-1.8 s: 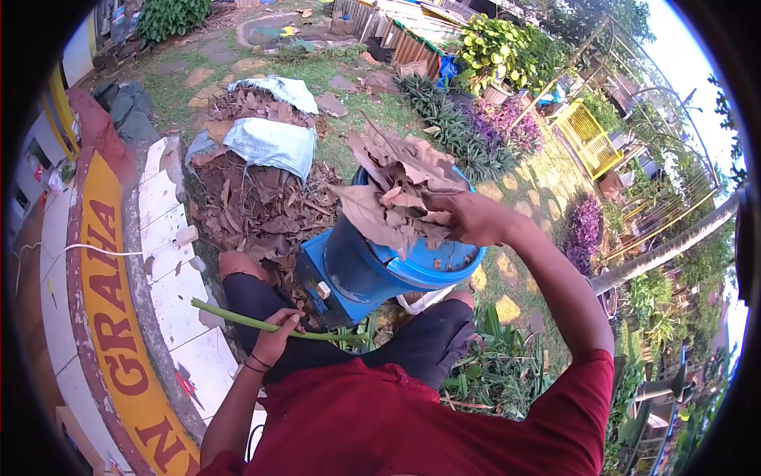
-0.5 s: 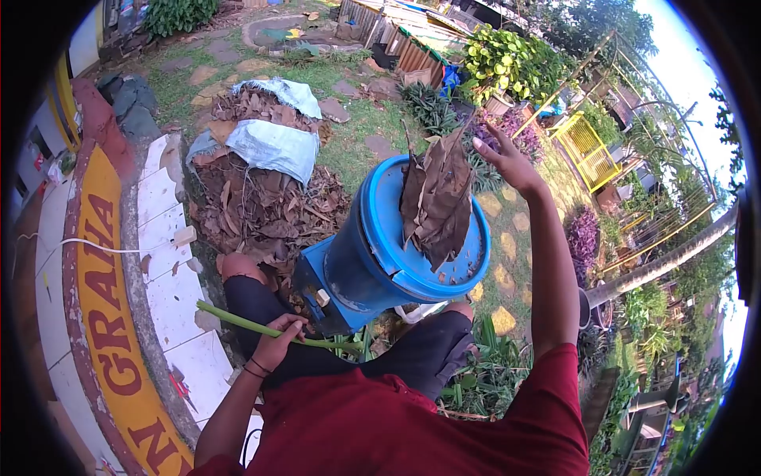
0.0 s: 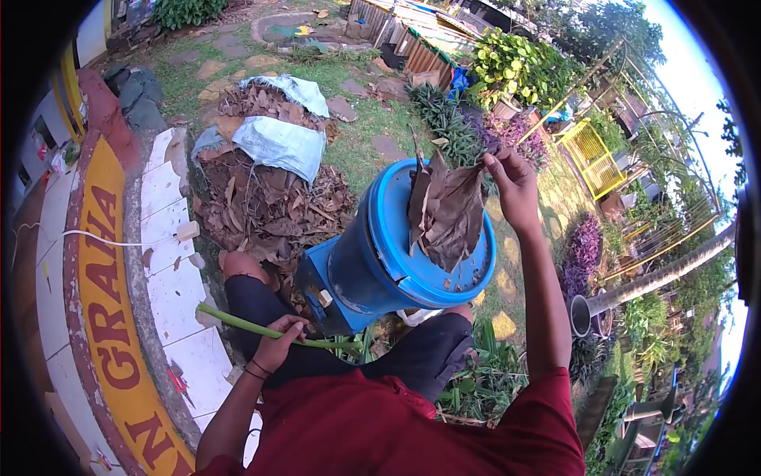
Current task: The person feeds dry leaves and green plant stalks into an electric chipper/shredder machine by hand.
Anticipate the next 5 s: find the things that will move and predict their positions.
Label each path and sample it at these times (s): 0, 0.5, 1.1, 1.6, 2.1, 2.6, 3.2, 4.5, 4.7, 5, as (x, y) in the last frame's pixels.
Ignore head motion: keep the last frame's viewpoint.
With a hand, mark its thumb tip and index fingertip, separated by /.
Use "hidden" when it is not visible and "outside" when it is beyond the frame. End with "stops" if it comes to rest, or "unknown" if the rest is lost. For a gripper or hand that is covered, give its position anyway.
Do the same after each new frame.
bunch of dry brown leaves: (447, 208) (439, 222) (445, 234) (441, 234) hidden hidden hidden hidden hidden hidden
long green plant stalk: (277, 336) (282, 334) (283, 335) (284, 334) (292, 337) (362, 360) (401, 354) (480, 343) (526, 332) (624, 312)
left hand: (300, 323)/(306, 324) (303, 324)/(310, 324) (304, 324)/(310, 325) (306, 323)/(312, 324) (321, 329)/(327, 329) (358, 362)/(361, 356) (370, 365)/(369, 358) (312, 358)/(318, 356) (318, 355)/(325, 353) (319, 347)/(325, 347)
right hand: (487, 157)/(485, 167) (483, 193)/(479, 170) (443, 225)/(430, 215) (458, 241)/(450, 226) (470, 251)/(454, 232) (357, 379)/(350, 351) (392, 362)/(387, 355) (492, 342)/(491, 337) (543, 333)/(539, 330) (649, 321)/(647, 313)

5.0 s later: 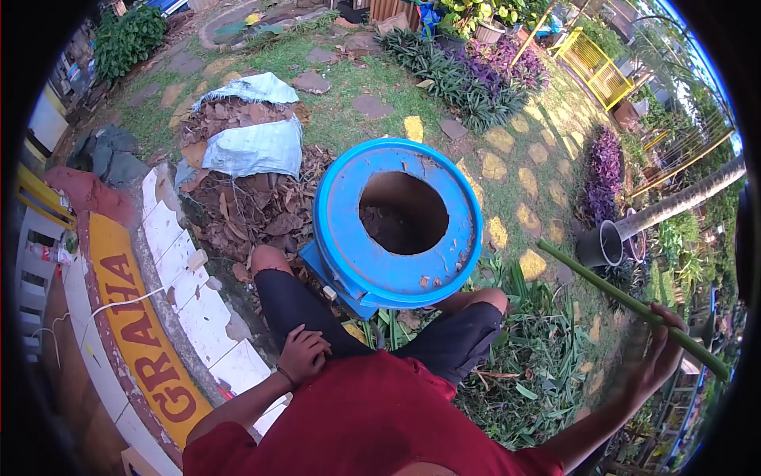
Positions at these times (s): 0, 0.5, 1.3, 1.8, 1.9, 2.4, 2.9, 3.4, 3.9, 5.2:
long green plant stalk: (636, 307) (607, 244) (581, 223) (581, 222) (583, 223) (577, 233) (566, 205) (549, 199) (548, 194) (563, 212)
left hand: (321, 354)/(326, 353) (319, 347)/(323, 344) (317, 344)/(321, 340) stops

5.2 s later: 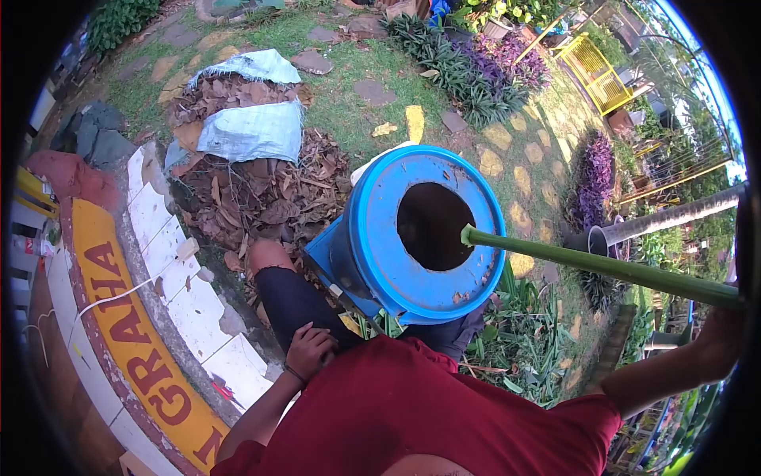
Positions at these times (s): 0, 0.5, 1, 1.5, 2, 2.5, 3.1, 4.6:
long green plant stalk: (606, 265) (612, 294) (583, 371) (602, 347) (590, 271) (550, 278) (540, 281) (542, 280)

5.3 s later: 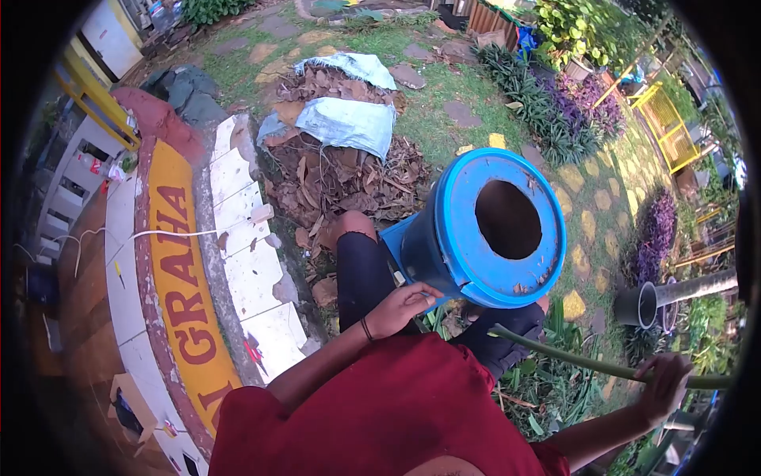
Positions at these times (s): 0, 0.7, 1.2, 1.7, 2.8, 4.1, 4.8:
long green plant stalk: (609, 369) (400, 324) (264, 314) (256, 338) (256, 338) hidden hidden
red-handled pruning shears: (253, 353) (253, 353) (253, 353) (248, 348) hidden (472, 387) (540, 406)
left hand: (427, 298)/(437, 295) (342, 352)/(343, 339) (279, 355)/(281, 358) (257, 351)/(248, 352) (353, 333)/(350, 324) (485, 391)/(478, 391) (465, 338)/(460, 338)
right hand: (692, 368)/(665, 386) (642, 409)/(606, 198) (317, 376)/(308, 355) (326, 366)/(326, 356) (323, 327)/(331, 313) (476, 391)/(508, 372) (536, 399)/(531, 401)

